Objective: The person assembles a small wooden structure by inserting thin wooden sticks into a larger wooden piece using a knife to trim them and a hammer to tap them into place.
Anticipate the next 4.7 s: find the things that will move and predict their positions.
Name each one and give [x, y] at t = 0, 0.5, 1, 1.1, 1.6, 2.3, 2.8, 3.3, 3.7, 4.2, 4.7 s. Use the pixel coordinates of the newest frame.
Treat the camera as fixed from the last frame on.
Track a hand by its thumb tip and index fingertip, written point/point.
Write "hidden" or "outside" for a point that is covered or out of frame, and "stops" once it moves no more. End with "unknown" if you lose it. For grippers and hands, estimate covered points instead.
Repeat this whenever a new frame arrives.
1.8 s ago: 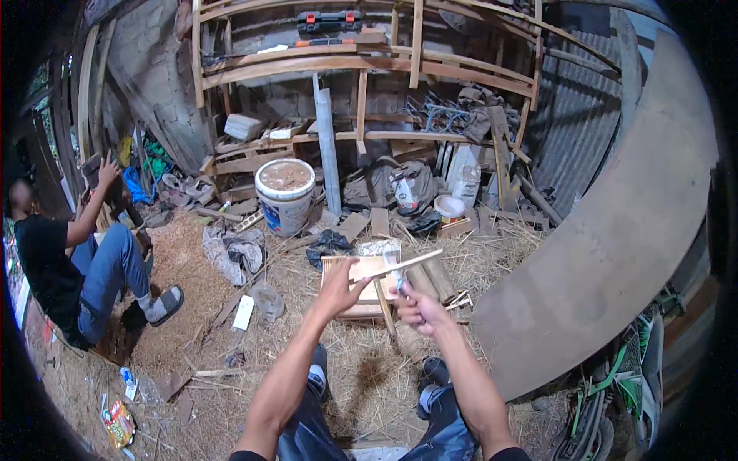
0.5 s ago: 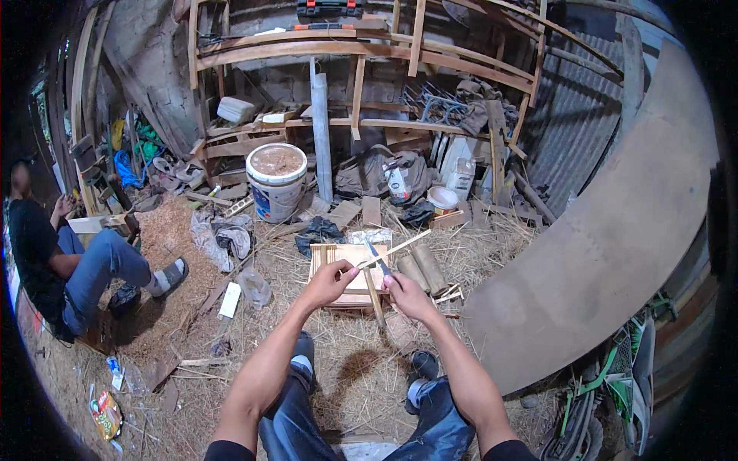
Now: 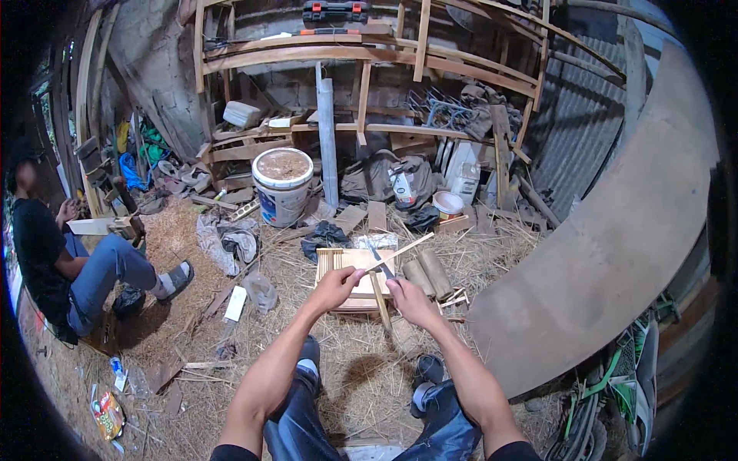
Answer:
knife with black handle: [383, 266] [389, 258] [387, 276] [397, 280] [400, 280] [386, 277] [384, 292] [415, 275] [427, 279] [430, 281] [406, 278]
thin wooden stick: [394, 254] [400, 244] [365, 270] [381, 273] [392, 264] [393, 261] [385, 267] [382, 266] [377, 271] [352, 292] [369, 271]
thin wooden stick: hidden hidden hidden hidden hidden hidden [397, 266] [395, 268] [397, 279] [379, 316] [360, 353]
left hand: [363, 272]/[358, 282] [369, 267]/[364, 280] [352, 261]/[355, 265] [351, 259]/[363, 272] [382, 275]/[385, 287] [376, 277]/[372, 284] [370, 281]/[360, 290] [365, 282]/[359, 290] [360, 285]/[354, 292] [336, 312]/[332, 310] [359, 284]/[357, 287]
right hand: [392, 282]/[395, 291] [396, 276]/[398, 282] [392, 286]/[401, 288] [399, 287]/[408, 286] [400, 288]/[406, 288] [394, 292]/[391, 300] [390, 290]/[389, 301] [418, 276]/[421, 283] [423, 279]/[429, 283] [424, 281]/[433, 285] [402, 281]/[409, 285]

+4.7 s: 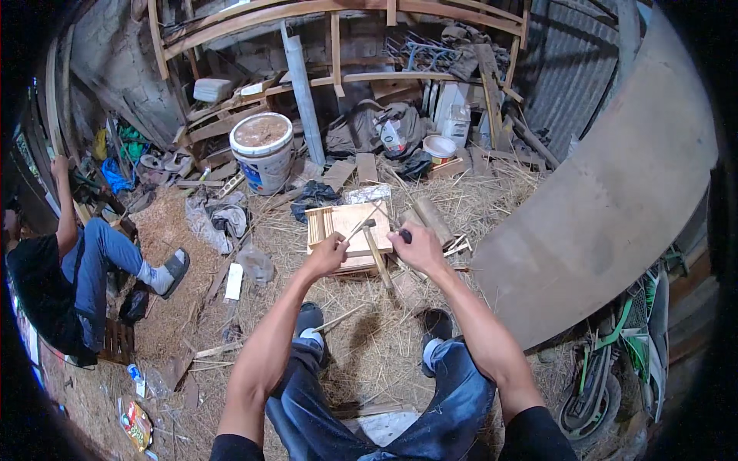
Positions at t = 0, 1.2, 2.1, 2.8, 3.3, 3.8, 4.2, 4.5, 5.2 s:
knife with black handle: [399, 230] [393, 240] [443, 206] [440, 219] [382, 240] [395, 238] [418, 218] [420, 219] [412, 223]
thin wooden stick: [359, 228] [400, 216] [400, 210] [409, 222] [401, 221] [410, 217] [404, 216] [401, 224] [402, 231]
left hand: [350, 243]/[349, 246] [386, 242]/[388, 247] [380, 240]/[384, 249] [382, 242]/[386, 238] [383, 249]/[390, 239] [398, 248]/[403, 244] [395, 242]/[401, 242] [392, 247]/[400, 238] [393, 253]/[397, 244]
right hand: [394, 235]/[404, 238] [407, 244]/[409, 240] [434, 207]/[430, 212] [425, 216]/[421, 221] [393, 249]/[399, 245] [411, 232]/[415, 234] [428, 223]/[430, 224] [435, 224]/[436, 225] [425, 226]/[423, 226]

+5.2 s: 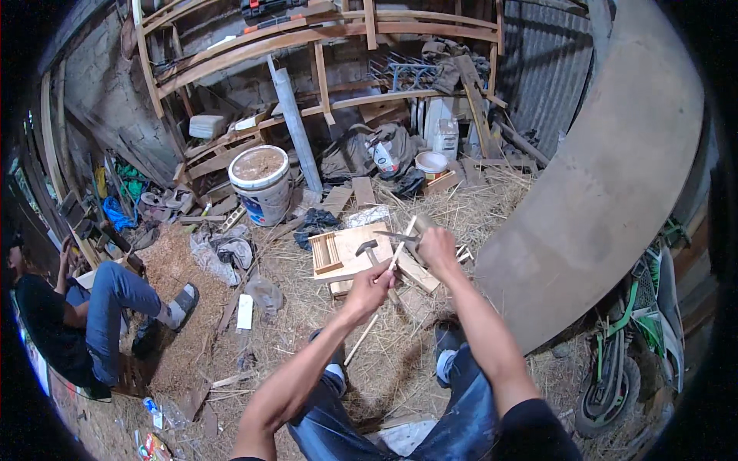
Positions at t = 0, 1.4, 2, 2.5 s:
knife with black handle: [409, 239] [386, 259] [451, 262] [419, 225]
thin wooden stick: [400, 248] [402, 234] [380, 228] [343, 237]
left hand: [394, 269]/[397, 260] [395, 264]/[396, 276] [386, 252]/[389, 246] [346, 235]/[348, 237]
right hand: [422, 240]/[420, 241] [401, 255]/[405, 254] [448, 245]/[457, 249] [397, 240]/[394, 243]

